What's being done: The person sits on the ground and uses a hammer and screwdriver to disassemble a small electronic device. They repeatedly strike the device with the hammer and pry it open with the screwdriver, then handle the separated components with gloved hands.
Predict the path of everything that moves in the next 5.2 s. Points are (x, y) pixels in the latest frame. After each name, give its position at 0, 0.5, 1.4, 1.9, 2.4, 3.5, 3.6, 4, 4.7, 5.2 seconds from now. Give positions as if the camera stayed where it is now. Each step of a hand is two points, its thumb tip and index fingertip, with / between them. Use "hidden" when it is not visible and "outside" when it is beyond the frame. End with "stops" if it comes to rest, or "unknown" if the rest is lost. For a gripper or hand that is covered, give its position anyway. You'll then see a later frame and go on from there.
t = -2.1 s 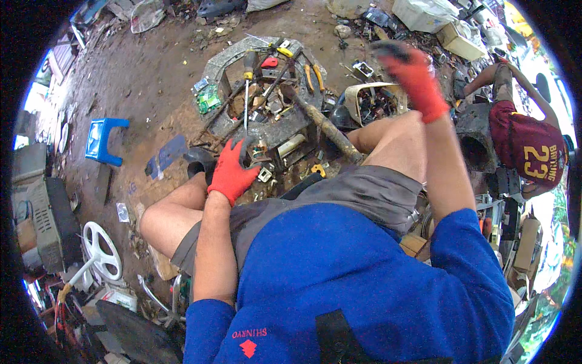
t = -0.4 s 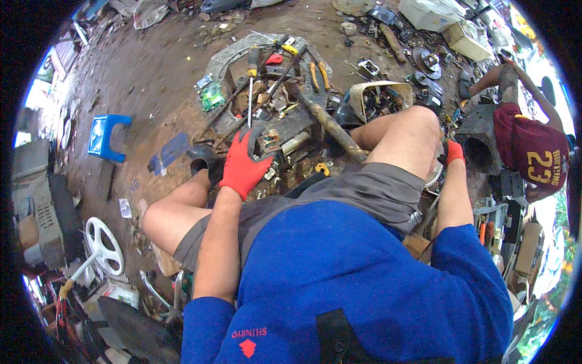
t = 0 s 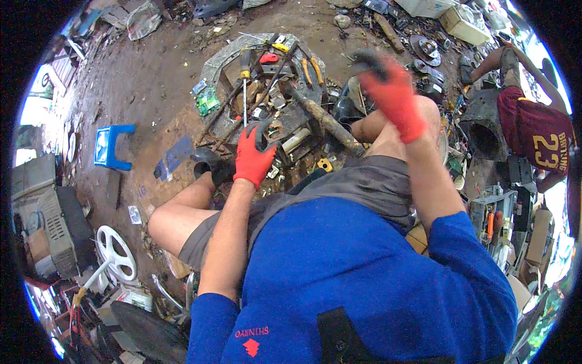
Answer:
small electronic component with circuit board: (266, 138) (272, 137) (277, 129) (275, 133) (279, 133) (283, 130) (285, 129) (286, 128) stops
left hand: (274, 146)/(266, 123) (275, 143)/(266, 124) (273, 143)/(262, 124) (274, 145)/(264, 125) (276, 146)/(266, 124) (283, 138)/(276, 121) (283, 137)/(278, 121) stops
right hand: (363, 77)/(366, 60) (283, 134)/(279, 116) (290, 122)/(285, 113) (288, 128)/(283, 124) (291, 127)/(287, 123) (291, 129)/(285, 119) (292, 128)/(286, 118) (292, 125)/(286, 119) stops

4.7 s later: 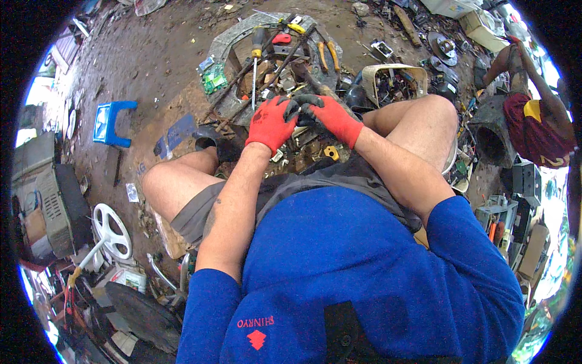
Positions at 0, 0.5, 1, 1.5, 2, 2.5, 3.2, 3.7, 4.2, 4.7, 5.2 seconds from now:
left hand: (295, 116)/(291, 106) (293, 117)/(290, 102) (292, 114)/(288, 102) stops

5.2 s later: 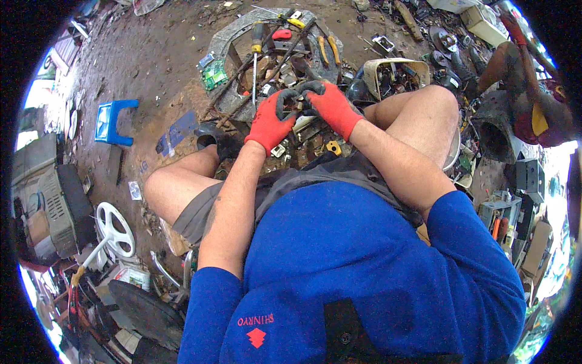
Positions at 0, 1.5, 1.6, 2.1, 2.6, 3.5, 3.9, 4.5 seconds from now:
left hand: (296, 116)/(289, 92) (294, 115)/(289, 91) (295, 115)/(289, 91) (294, 115)/(288, 91) (293, 114)/(286, 92) (282, 110)/(282, 96) (284, 107)/(286, 94) (286, 105)/(287, 92)
right hand: (309, 93)/(306, 89) (336, 62)/(342, 57) (322, 69)/(326, 60) (304, 102)/(301, 102) (305, 113)/(301, 109) (298, 114)/(299, 109) (297, 111)/(299, 105) (302, 108)/(303, 96)

